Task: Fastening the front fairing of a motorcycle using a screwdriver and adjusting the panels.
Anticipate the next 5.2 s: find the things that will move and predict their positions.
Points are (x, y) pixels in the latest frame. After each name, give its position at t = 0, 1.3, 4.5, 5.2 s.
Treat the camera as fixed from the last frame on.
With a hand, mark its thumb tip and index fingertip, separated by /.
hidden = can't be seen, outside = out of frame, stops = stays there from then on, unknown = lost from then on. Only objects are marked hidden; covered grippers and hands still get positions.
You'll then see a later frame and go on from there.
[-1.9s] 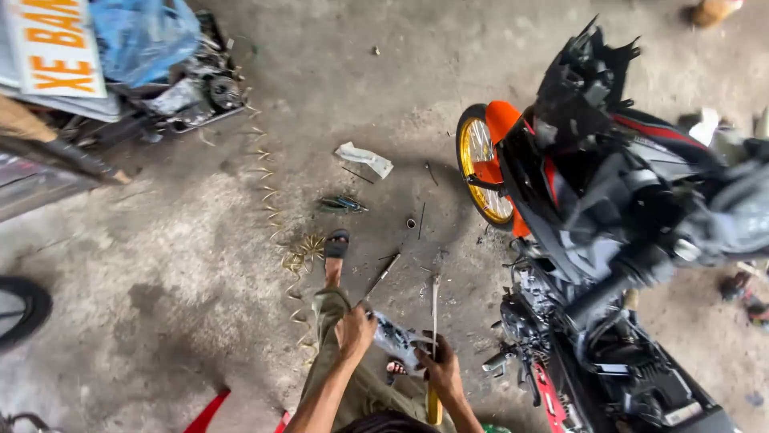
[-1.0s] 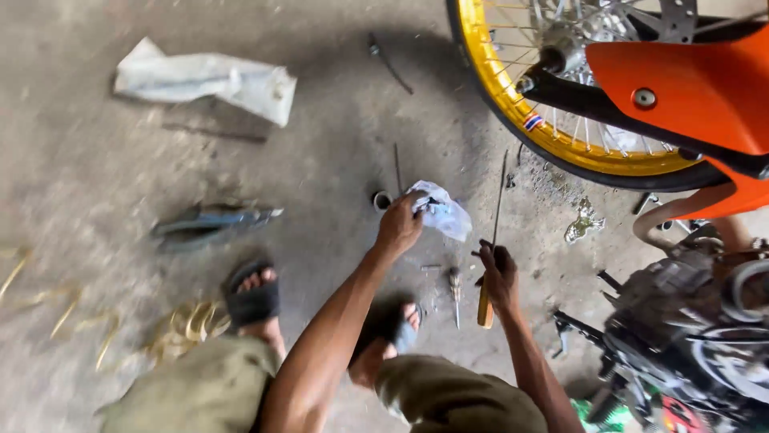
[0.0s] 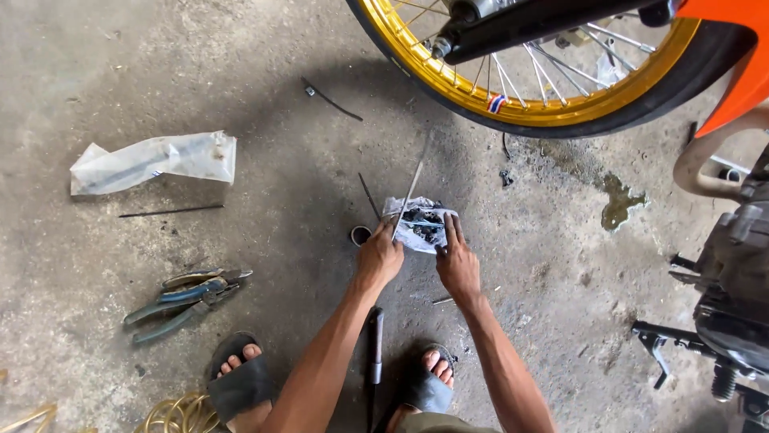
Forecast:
long screwdriver with yellow handle: (398, 224) (397, 210) (543, 226) (386, 292)
left hand: (398, 245)/(398, 222) (389, 236)/(399, 206) (473, 249)/(477, 235) (380, 295)/(375, 293)
right hand: (438, 252)/(446, 213) (419, 238)/(407, 220) unknown

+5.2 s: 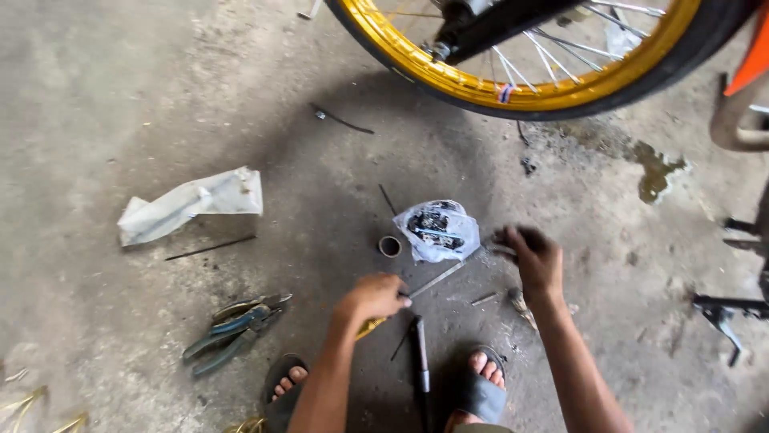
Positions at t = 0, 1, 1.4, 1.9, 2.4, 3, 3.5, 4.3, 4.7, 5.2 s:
left hand: (404, 299)/(399, 298) (318, 130)/(310, 132) (453, 87)/(453, 65) unknown
right hand: (505, 228)/(505, 230) (501, 242)/(490, 232) (656, 114)/(650, 82) unknown

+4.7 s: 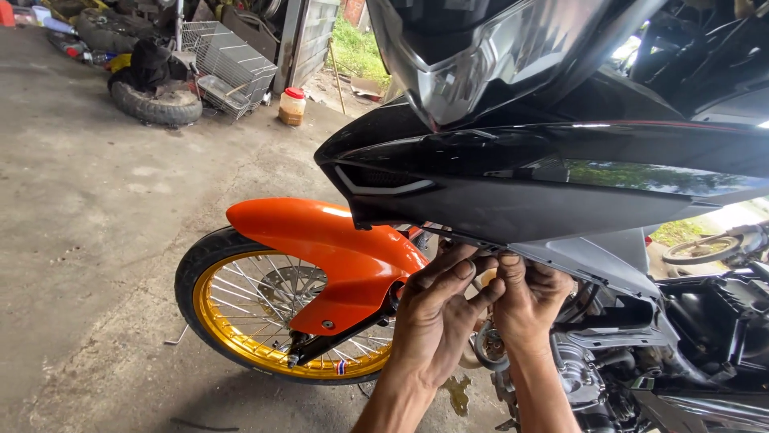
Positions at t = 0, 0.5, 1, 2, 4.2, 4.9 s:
long screwdriver with yellow handle: hidden hidden hidden outside (389, 421) (381, 421)
left hand: (470, 274)/(468, 253) (416, 325)/(426, 299) (437, 258)/(409, 161) (350, 336)/(327, 329) outside outside
right hand: (504, 254)/(497, 266) (507, 256)/(490, 262) (570, 280)/(526, 260) unknown

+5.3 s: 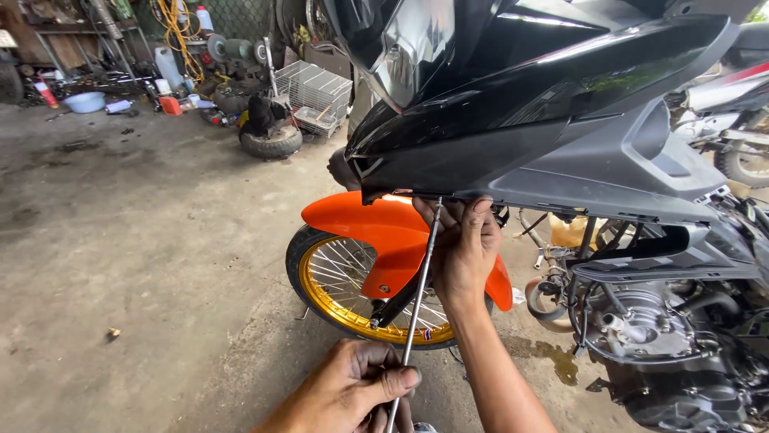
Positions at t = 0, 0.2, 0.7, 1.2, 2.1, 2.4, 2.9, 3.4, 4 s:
long screwdriver with yellow handle: (408, 346) (412, 347) (425, 347) (422, 345) (431, 351) stops
left hand: (421, 375)/(410, 390) (422, 351)/(413, 374) (429, 348)/(449, 352) (423, 350)/(433, 369) (427, 343)/(451, 351) (430, 338)/(435, 356) (435, 338)/(446, 353) (436, 333)/(430, 351) (441, 329)/(436, 351)
right hand: (484, 205)/(454, 184) (485, 205)/(468, 230) (484, 209)/(459, 226) (484, 211)/(457, 202) (466, 213)/(449, 195) (518, 224)/(436, 165) (483, 194)/(405, 207) (469, 197)/(420, 181) (470, 191)/(431, 180)

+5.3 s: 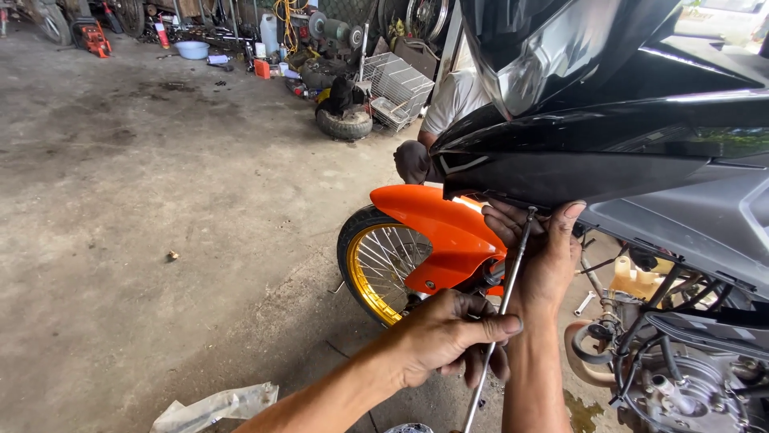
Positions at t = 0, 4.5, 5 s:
long screwdriver with yellow handle: (491, 346) hidden (276, 412)
right hand: (577, 208)/(529, 184) (587, 236)/(551, 218) (462, 263)/(455, 269)

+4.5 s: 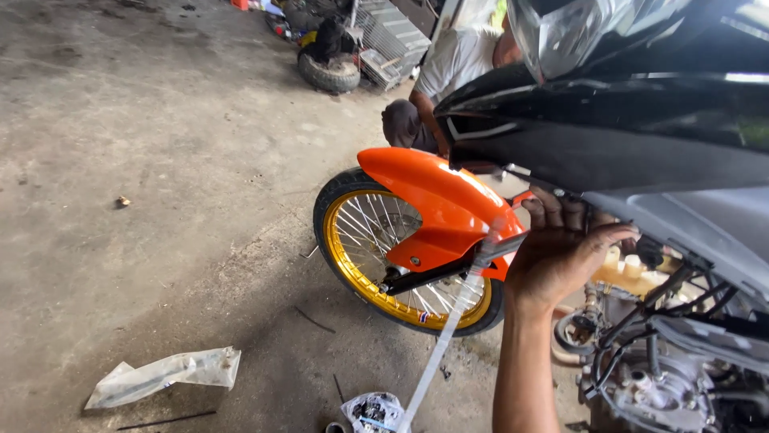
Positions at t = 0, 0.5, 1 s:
long screwdriver with yellow handle: hidden (242, 390) (250, 417)
right hand: (629, 234)/(584, 209) (466, 247)/(455, 252) (394, 418)/(387, 405)

